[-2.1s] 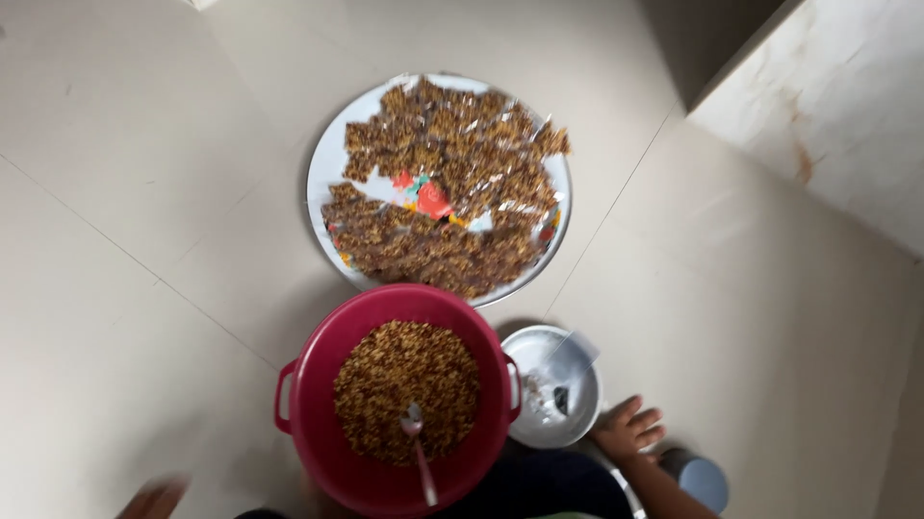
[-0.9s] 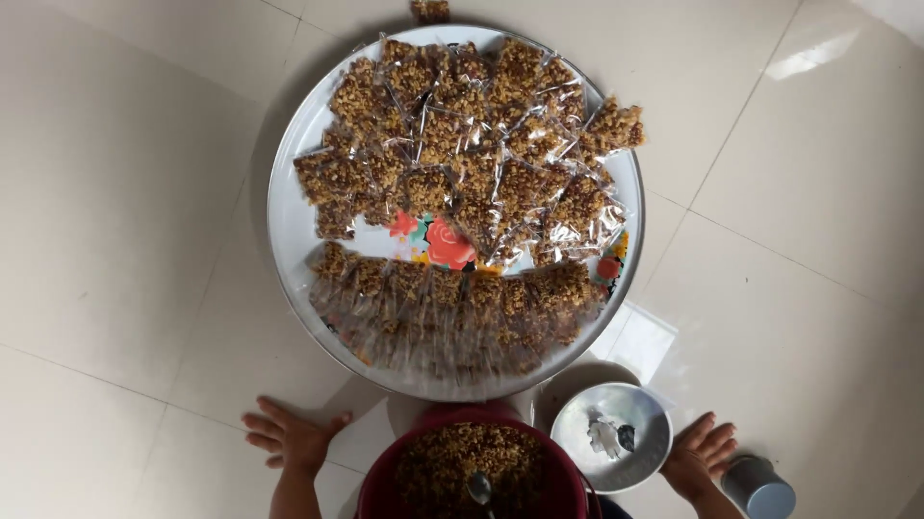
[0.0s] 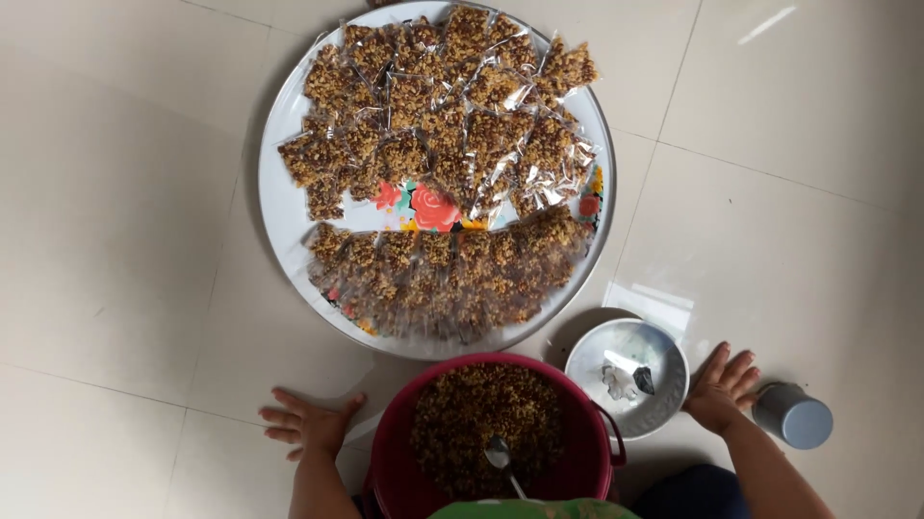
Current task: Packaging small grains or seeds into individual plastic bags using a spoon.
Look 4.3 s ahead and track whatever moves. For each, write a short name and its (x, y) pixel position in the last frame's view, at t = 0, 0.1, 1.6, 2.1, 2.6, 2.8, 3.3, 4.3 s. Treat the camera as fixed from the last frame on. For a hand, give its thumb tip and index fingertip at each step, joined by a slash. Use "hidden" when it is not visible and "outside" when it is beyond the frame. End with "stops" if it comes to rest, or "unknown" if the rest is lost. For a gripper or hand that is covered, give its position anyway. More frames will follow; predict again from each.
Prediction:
small clear plastic bag: hidden hidden hidden hidden (568, 298) (568, 308) (497, 421) (448, 446)
left hand: (360, 399)/(272, 396) (364, 400)/(280, 395) (349, 500)/(332, 463) (319, 493)/(308, 468) (323, 501)/(316, 472) (326, 499)/(319, 470) (458, 454)/(459, 423) (450, 438)/(446, 449)
right hand: (667, 395)/(728, 347) (672, 398)/(730, 348) (686, 408)/(704, 391) (599, 308)/(601, 295) (593, 296)/(589, 289) (602, 291)/(599, 291) (521, 408)/(521, 405) (439, 462)/(442, 441)

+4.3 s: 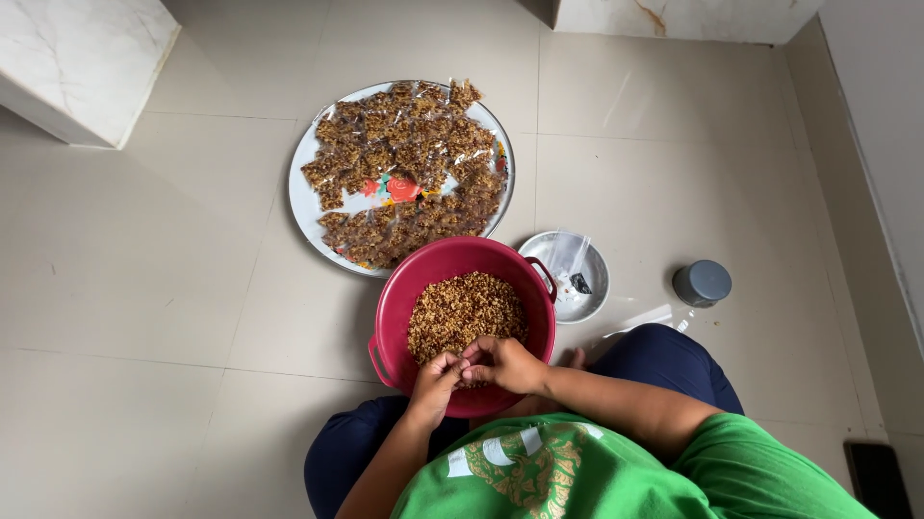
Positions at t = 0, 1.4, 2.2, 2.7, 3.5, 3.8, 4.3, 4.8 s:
metal spoon: (494, 352) (494, 352) (494, 352) (494, 352) (484, 352) (493, 323) (497, 331) (507, 313)
small clear plastic bag: (469, 366) (476, 373) (472, 378) (464, 371) (446, 356) (443, 355) (449, 355) (452, 352)
left hand: (470, 360)/(467, 370) (478, 388)/(482, 360) (493, 395)/(483, 350) (486, 380)/(478, 350) (468, 363)/(447, 336) stops
right hand: (462, 379)/(463, 363) (479, 385)/(476, 385) (486, 390)/(492, 388) (477, 390)/(472, 378) (506, 364)/(505, 368) (491, 325)/(489, 322) (491, 330)/(491, 335) (511, 299)/(508, 305)

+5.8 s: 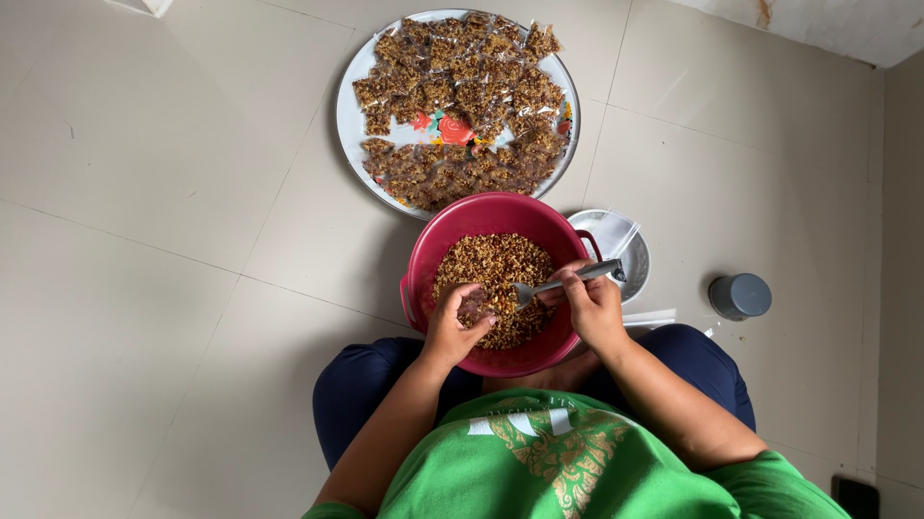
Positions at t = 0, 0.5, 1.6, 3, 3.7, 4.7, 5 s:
metal spoon: (563, 281) (563, 283) (562, 249) (573, 247) (565, 258) (569, 246) (532, 281)
right hand: (568, 270)/(556, 276) (560, 276)/(548, 282) (576, 250)/(569, 248) (598, 238)/(584, 239) (576, 246)/(565, 245) (587, 243)/(578, 237) (548, 272)/(539, 272)

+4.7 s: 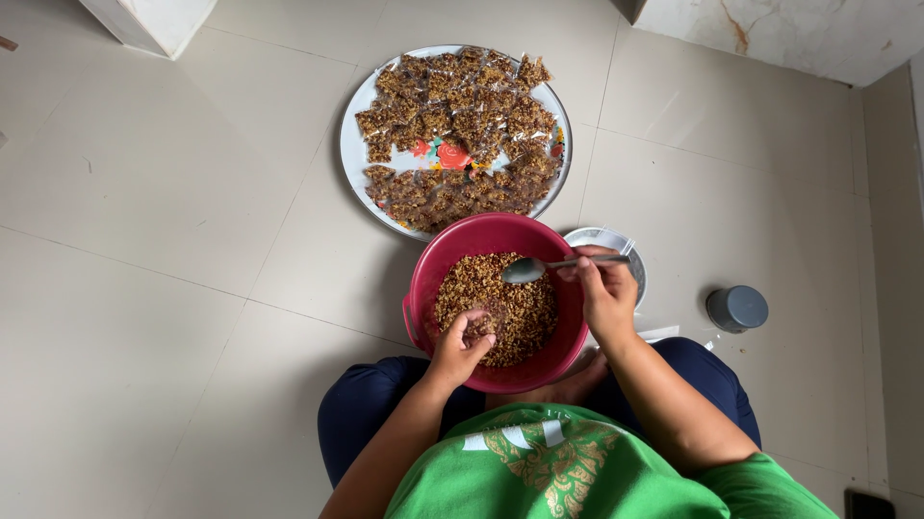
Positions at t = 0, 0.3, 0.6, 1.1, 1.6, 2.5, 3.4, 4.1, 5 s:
metal spoon: (563, 264) (531, 300) (528, 312) (525, 322) (542, 286) (569, 274) (530, 294) (519, 322) (539, 299)
right hand: (580, 259)/(571, 254) (546, 291)/(538, 290) (534, 303)/(526, 306) (524, 314)/(515, 322) (574, 270)/(561, 273) (590, 262)/(580, 262) (557, 302)/(548, 300) (521, 325)/(521, 326) (566, 281)/(556, 284)

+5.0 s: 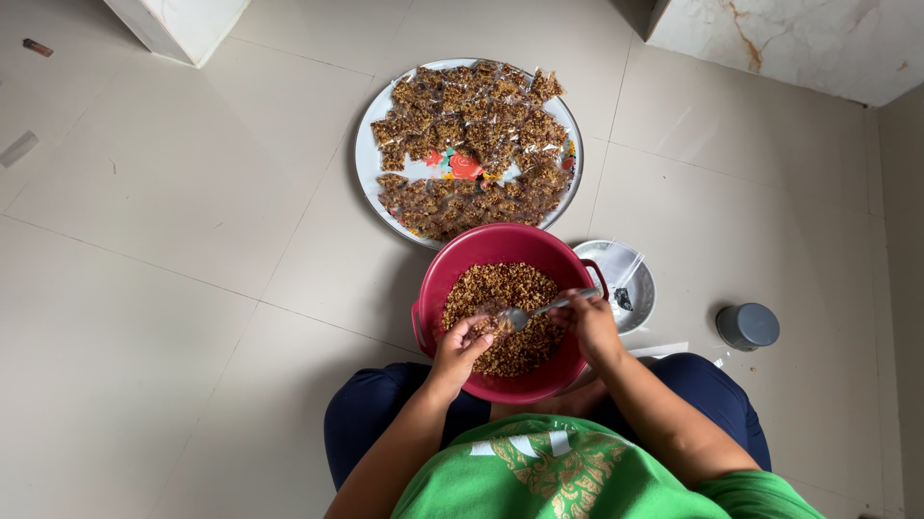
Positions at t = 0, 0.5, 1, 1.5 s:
metal spoon: (546, 308) (575, 277) (563, 287) (557, 299)
right hand: (573, 291)/(564, 294) (611, 264)/(598, 265) (592, 275)/(581, 276) (582, 295)/(580, 282)

